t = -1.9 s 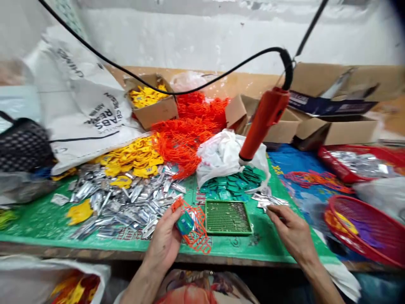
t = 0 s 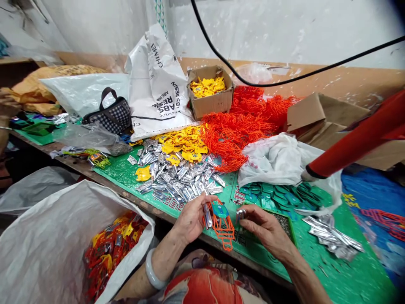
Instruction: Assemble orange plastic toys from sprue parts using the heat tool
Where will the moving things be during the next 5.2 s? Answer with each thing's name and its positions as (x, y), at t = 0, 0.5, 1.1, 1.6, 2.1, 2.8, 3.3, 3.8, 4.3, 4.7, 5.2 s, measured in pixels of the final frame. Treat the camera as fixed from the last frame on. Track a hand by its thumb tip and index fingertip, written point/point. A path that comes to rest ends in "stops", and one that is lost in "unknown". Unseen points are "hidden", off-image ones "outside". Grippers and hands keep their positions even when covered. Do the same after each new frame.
orange toy car frame with green roof: (221, 221) (223, 200) (223, 191) (229, 190) (236, 207) (251, 206) (257, 215) (254, 215) (251, 216) stops
silver toy side panel: (240, 220) (237, 199) (252, 201) (251, 209) (248, 215) (266, 219) hidden hidden hidden hidden (266, 231)
left hand: (209, 192)/(216, 199) (220, 195)/(221, 186) (232, 203)/(213, 173) (230, 198)/(224, 182) (236, 211)/(239, 206) (242, 229)/(260, 223) (245, 233)/(266, 240) (245, 235)/(263, 243) (248, 239)/(263, 248) (249, 245)/(261, 253) (251, 243)/(257, 255)
right hand: (242, 221)/(238, 218) (232, 203)/(231, 187) (245, 195)/(241, 193) (246, 205)/(243, 200) (249, 216)/(246, 218) (257, 232)/(260, 223) (263, 243)/(269, 235) (261, 243)/(266, 234) (259, 243)/(264, 235) (260, 243)/(262, 235) (262, 240)/(260, 229)

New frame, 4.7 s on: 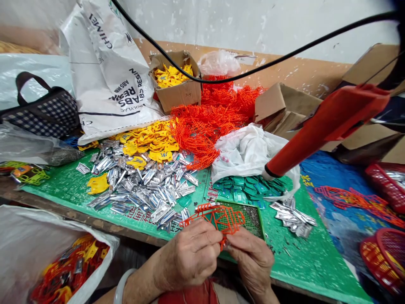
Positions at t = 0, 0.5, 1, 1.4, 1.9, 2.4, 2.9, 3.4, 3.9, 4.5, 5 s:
orange toy car frame with green roof: (215, 220) (215, 221) (216, 223) (220, 223) (221, 225) (223, 226) (224, 227) (224, 228) (226, 230) (225, 231) (225, 233)
silver toy side panel: hidden (224, 242) hidden hidden hidden (223, 244) (226, 246) (225, 247) (223, 251) (226, 253) (226, 254)
left hand: (215, 253)/(226, 262) (217, 251)/(223, 263) (219, 252)/(225, 262) (214, 250)/(225, 263) (215, 249)/(227, 259) (208, 238)/(215, 243) (213, 242)/(222, 253) (213, 242)/(221, 253) (207, 243)/(217, 256) (209, 245)/(221, 261) (211, 245)/(229, 235)
right hand: (226, 248)/(227, 242) (230, 242)/(225, 234) (235, 248)/(226, 244) (235, 248)/(228, 247) (231, 246)/(224, 245) (238, 245)/(234, 244) (240, 248)/(234, 246) (239, 250)/(233, 248) (237, 257)/(233, 255) (238, 256)/(228, 252) (240, 257)/(230, 253)

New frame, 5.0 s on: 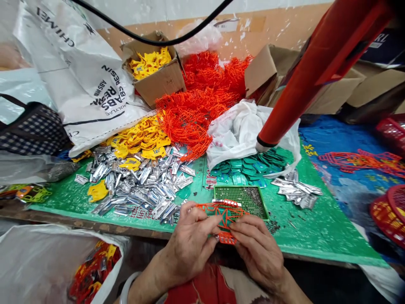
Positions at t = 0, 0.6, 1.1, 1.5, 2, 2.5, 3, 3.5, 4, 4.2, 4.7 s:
orange toy car frame with green roof: (221, 220) (221, 217) (220, 220) (223, 239) (199, 227) (195, 223) (202, 219) (205, 215) stops
silver toy side panel: (225, 239) (219, 245) (214, 250) (210, 255) (202, 218) (195, 211) (204, 212) (207, 212) stops
orange corded electric screwdriver: (316, 68) (316, 68) (316, 68) (316, 68) (316, 68) (301, 92) (304, 159) (299, 171) (300, 175) (297, 175) (308, 174)
left hand: (210, 232)/(224, 221) (218, 236)/(230, 239) (218, 242)/(233, 243) (221, 261)/(232, 278) (204, 224)/(210, 225) (203, 214)/(202, 213) (205, 217)/(212, 213) (212, 216)/(219, 216) (214, 218)/(217, 213) (213, 218)/(214, 210) (214, 218)/(216, 213)
right hand: (239, 240)/(229, 237) (234, 238)/(227, 237) (233, 241)/(235, 233) (225, 270)/(235, 225) (286, 176)/(302, 158) (259, 125)/(269, 107) (243, 190)/(246, 187) (243, 198)/(243, 187) (242, 201)/(247, 187) (241, 202)/(250, 175) (246, 201)/(253, 186)

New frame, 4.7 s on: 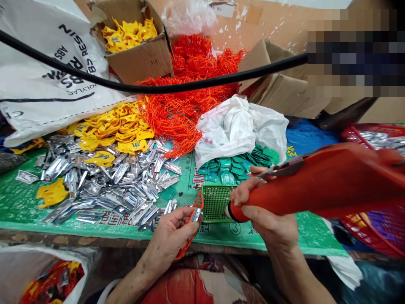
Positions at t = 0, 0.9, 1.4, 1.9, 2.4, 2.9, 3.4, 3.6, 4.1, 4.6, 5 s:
silver toy side panel: (196, 218) (196, 218) (195, 218) (195, 219) (196, 218) (195, 218) (187, 210) (188, 209) (187, 210) (189, 211) (194, 209)
orange corded electric screwdriver: (316, 183) (310, 196) (326, 187) hidden hidden hidden (306, 197) (298, 191) (296, 196) (303, 191) (285, 201)
left hand: (201, 223)/(203, 216) (201, 224)/(204, 218) (201, 223)/(203, 214) (206, 223)/(207, 214) (205, 225)/(208, 214) (206, 224)/(209, 215) (196, 213)/(198, 202) (193, 210)/(196, 201) (193, 212)/(193, 206) (194, 210)/(196, 209) (198, 209)/(199, 209)
right hand: (241, 207)/(247, 190) (234, 215)/(243, 191) (251, 206)/(262, 177) (229, 210)/(238, 184) (226, 213)/(232, 183) (216, 218)/(228, 181) (262, 194)/(261, 174) (248, 216)/(255, 185) (235, 216)/(243, 186) (245, 214)/(251, 182) (267, 219)/(270, 162)

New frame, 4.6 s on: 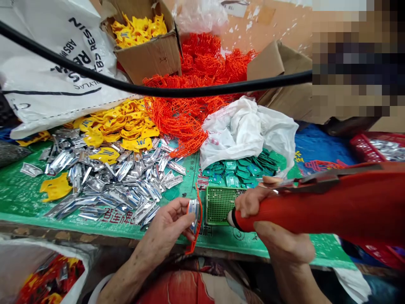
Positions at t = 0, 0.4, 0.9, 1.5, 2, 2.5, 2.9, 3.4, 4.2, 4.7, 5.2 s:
orange toy car frame with green roof: (196, 221) (199, 220) (195, 223) (195, 224) (195, 226) (195, 229) (187, 222) (177, 231) (150, 217) (182, 206) (182, 208)
silver toy side panel: (193, 213) (198, 211) (197, 214) (198, 212) (197, 213) (196, 214) (183, 219) (161, 229) hidden hidden hidden
orange corded electric screwdriver: (329, 204) (316, 212) hidden hidden hidden hidden (342, 166) (348, 102) stops
yellow toy car hood: hidden hidden hidden hidden hidden hidden hidden hidden (156, 164) (190, 202) (216, 209)
right hand: (256, 222)/(262, 188) (290, 233)/(290, 170) (238, 233)/(228, 211) (227, 240)/(220, 211) (217, 241)/(219, 198) (213, 248)/(235, 194) (248, 187)/(270, 149) (184, 170)/(181, 149) (161, 162)/(152, 158) (181, 228)/(179, 180) (209, 248)/(208, 188)

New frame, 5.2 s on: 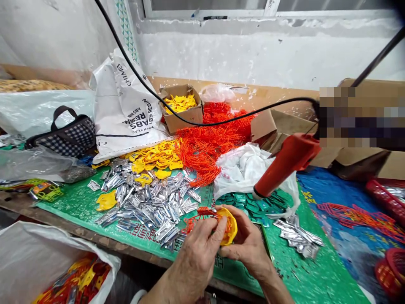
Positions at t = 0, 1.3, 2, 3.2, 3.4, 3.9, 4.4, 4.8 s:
orange toy car frame with green roof: (204, 221) (204, 224) (207, 228) (214, 274) (212, 275) (213, 271) (212, 271) (211, 276)
yellow toy car hood: (228, 226) (226, 229) (227, 236) (222, 241) (222, 244) (223, 244) (222, 240) (220, 243)
left hand: (215, 241)/(229, 217) (210, 242)/(228, 227) (216, 253)/(232, 232) (216, 235)/(219, 245) (216, 234)/(217, 240) (213, 227)/(217, 250) (225, 248)/(225, 251) (222, 250)/(223, 244)
right hand: (223, 255)/(223, 210) (215, 252)/(220, 214) (210, 259)/(219, 219) (227, 244)/(225, 231) (225, 245)/(224, 236) (226, 244)/(229, 241) (222, 240)/(228, 225) (221, 242)/(222, 218)

